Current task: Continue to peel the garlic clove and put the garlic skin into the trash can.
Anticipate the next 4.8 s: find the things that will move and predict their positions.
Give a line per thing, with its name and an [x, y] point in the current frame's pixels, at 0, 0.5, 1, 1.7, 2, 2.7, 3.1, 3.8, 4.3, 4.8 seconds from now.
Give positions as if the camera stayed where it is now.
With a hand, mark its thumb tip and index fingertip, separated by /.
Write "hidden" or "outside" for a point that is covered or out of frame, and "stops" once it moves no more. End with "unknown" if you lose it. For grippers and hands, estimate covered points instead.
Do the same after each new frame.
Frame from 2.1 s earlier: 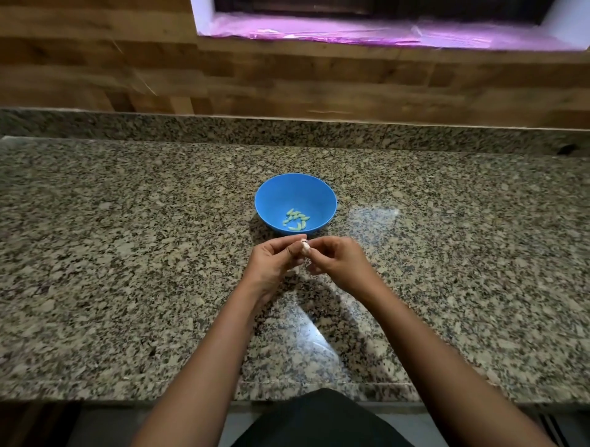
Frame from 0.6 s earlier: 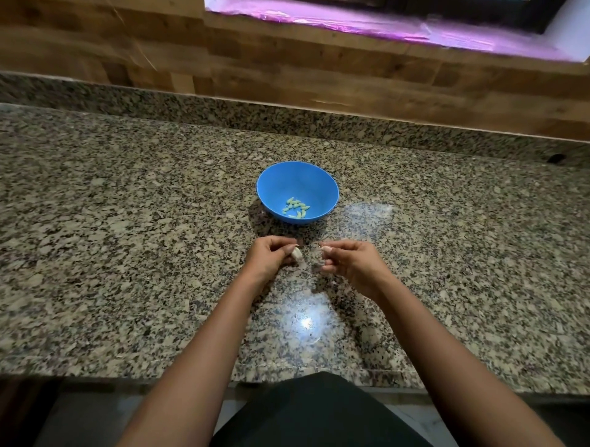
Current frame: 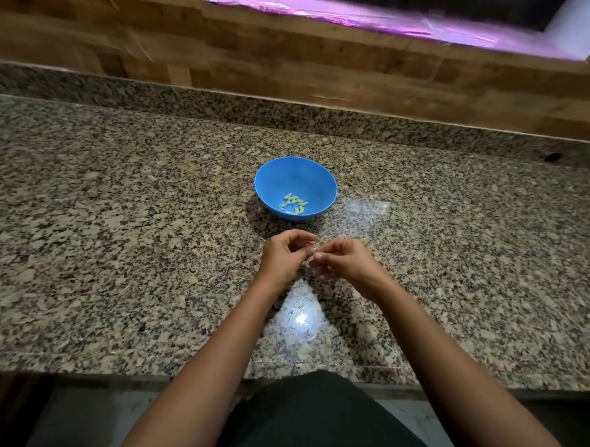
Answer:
small garlic clove: [313, 251] [324, 265] [328, 270] [327, 252] [331, 241] [328, 245] [329, 245] [329, 247] stops
left hand: [316, 248]/[318, 238] [315, 269]/[315, 253] [314, 261]/[316, 252] [329, 240]/[330, 255] [335, 229]/[331, 245] [327, 235]/[333, 251] [326, 234]/[332, 250] [327, 240]/[327, 254] [323, 241]/[323, 257] [323, 243]/[322, 258]
right hand: [316, 258]/[312, 258] [324, 264]/[326, 265] [327, 269]/[328, 268] [327, 253]/[328, 259] [330, 244]/[332, 255] [334, 252]/[331, 261] [330, 249]/[328, 258] [328, 250]/[326, 261] [329, 254]/[324, 264] [330, 255]/[325, 266]

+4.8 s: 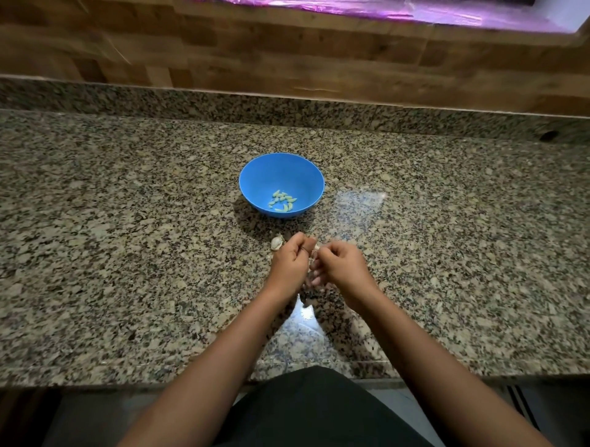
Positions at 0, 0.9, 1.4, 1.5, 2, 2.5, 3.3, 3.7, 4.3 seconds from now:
small garlic clove: [316, 248] [313, 252] [312, 248] [314, 248] [323, 253] [322, 251] [318, 251] [326, 246] [336, 244]
left hand: [311, 239]/[310, 254] [308, 244]/[310, 257] [306, 237]/[307, 251] [308, 236]/[308, 253] [310, 261]/[305, 267] [318, 253]/[317, 251] [316, 253]/[313, 253] [310, 253]/[309, 252] [310, 252]/[310, 253]
right hand: [319, 251]/[314, 262] [313, 255]/[307, 255] [312, 249]/[311, 247] [314, 249]/[320, 245] [320, 255]/[325, 242] [327, 255]/[327, 247] [321, 254]/[317, 255] [330, 248]/[328, 246] [345, 246]/[342, 238]

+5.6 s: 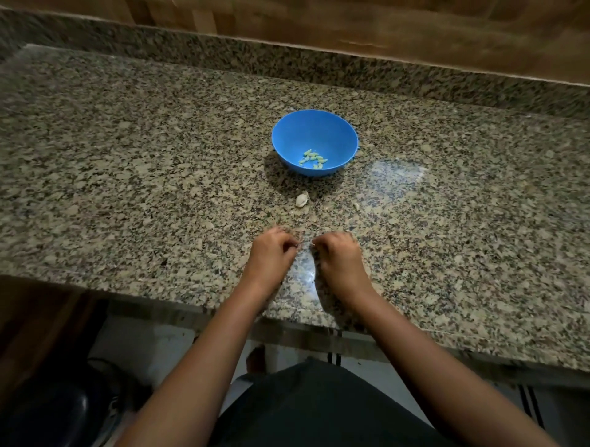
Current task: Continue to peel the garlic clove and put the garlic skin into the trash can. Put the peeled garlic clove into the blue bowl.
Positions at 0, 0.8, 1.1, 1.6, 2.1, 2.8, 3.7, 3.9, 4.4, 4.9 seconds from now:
garlic skin scraps: [301, 243] outside outside hidden hidden hidden hidden hidden hidden hidden
left hand: [295, 245]/[295, 238] outside outside outside outside outside outside outside outside [293, 180]/[300, 185]
right hand: [318, 249]/[313, 243] outside outside outside outside outside outside outside [56, 222]/[38, 224] [331, 197]/[329, 193]

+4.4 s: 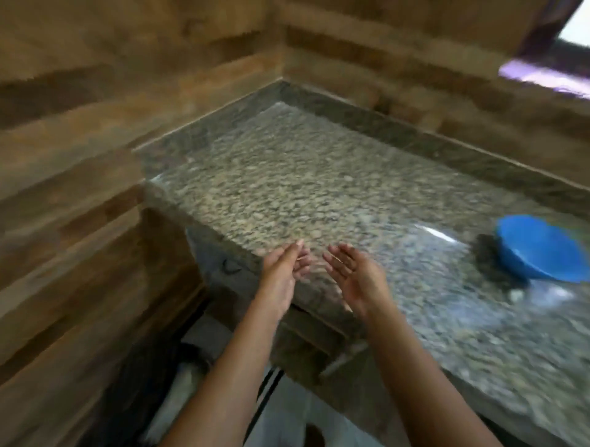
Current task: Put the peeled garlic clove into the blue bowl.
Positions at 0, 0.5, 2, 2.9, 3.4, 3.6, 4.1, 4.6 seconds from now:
partial garlic bulb: [516, 296] hidden [565, 301] [556, 309] [556, 307] [548, 305] [532, 299] [517, 293]
small garlic clove: hidden hidden hidden hidden hidden [556, 302] [564, 329] [567, 328]
left hand: [300, 244]/[305, 246] [551, 281]/[562, 288] [542, 299]/[544, 292] [545, 304]/[545, 299] [543, 302]/[543, 297] [534, 299]/[536, 292] [519, 309]/[520, 292] [542, 337]/[533, 313]
right hand: [346, 248]/[335, 246] [573, 307]/[574, 303] [552, 305]/[549, 305] [547, 304]/[543, 310] [552, 305]/[547, 306] [557, 305]/[552, 307] [560, 329]/[564, 329] [565, 341]/[556, 339]

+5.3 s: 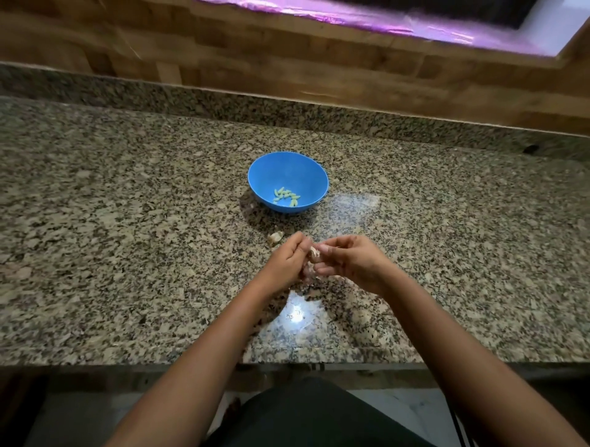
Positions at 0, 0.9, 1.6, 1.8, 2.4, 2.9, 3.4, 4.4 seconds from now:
small garlic clove: [314, 252] [315, 244] [317, 236] [312, 237] [315, 235] [314, 243] [304, 246] [314, 253]
left hand: [311, 238]/[312, 252] [314, 235]/[316, 246] [316, 223]/[322, 239] [313, 223]/[317, 239] [312, 222]/[317, 236] [309, 229]/[315, 244] [302, 234]/[303, 251] [312, 251]/[313, 254]
right hand: [320, 252]/[316, 253] [318, 242]/[317, 256] [315, 234]/[315, 246] [319, 240]/[316, 251] [319, 240]/[316, 245] [317, 245]/[315, 252] [325, 257]/[326, 270] [319, 257]/[314, 253]

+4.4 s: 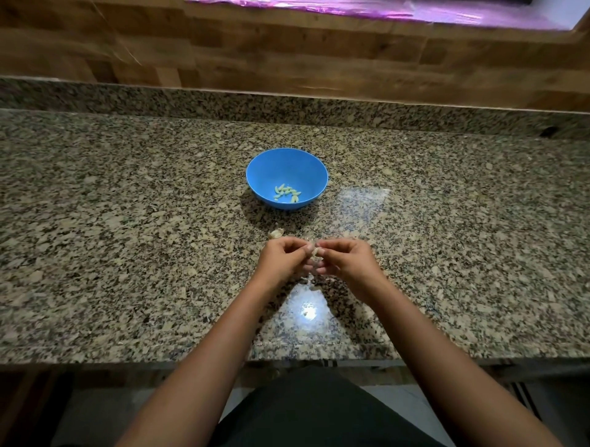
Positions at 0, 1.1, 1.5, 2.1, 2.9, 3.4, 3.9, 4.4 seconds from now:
small garlic clove: [314, 249] [320, 246] [320, 247] [342, 240] stops
garlic skin scraps: hidden hidden hidden [311, 250] [303, 256] [296, 259] [290, 265] [265, 269]
left hand: [312, 247]/[313, 250] [321, 248]/[315, 247] [317, 246]/[313, 244] [311, 246]/[308, 244] [295, 249]/[290, 248] [289, 254]/[287, 251] [282, 263]/[282, 262] [258, 269]/[261, 268]
right hand: [319, 253]/[315, 249] [320, 250]/[322, 242] [323, 248]/[318, 244] [346, 237]/[350, 223] [317, 255]/[311, 252] [307, 264]/[302, 266] [305, 257]/[301, 260] [279, 269]/[273, 270]

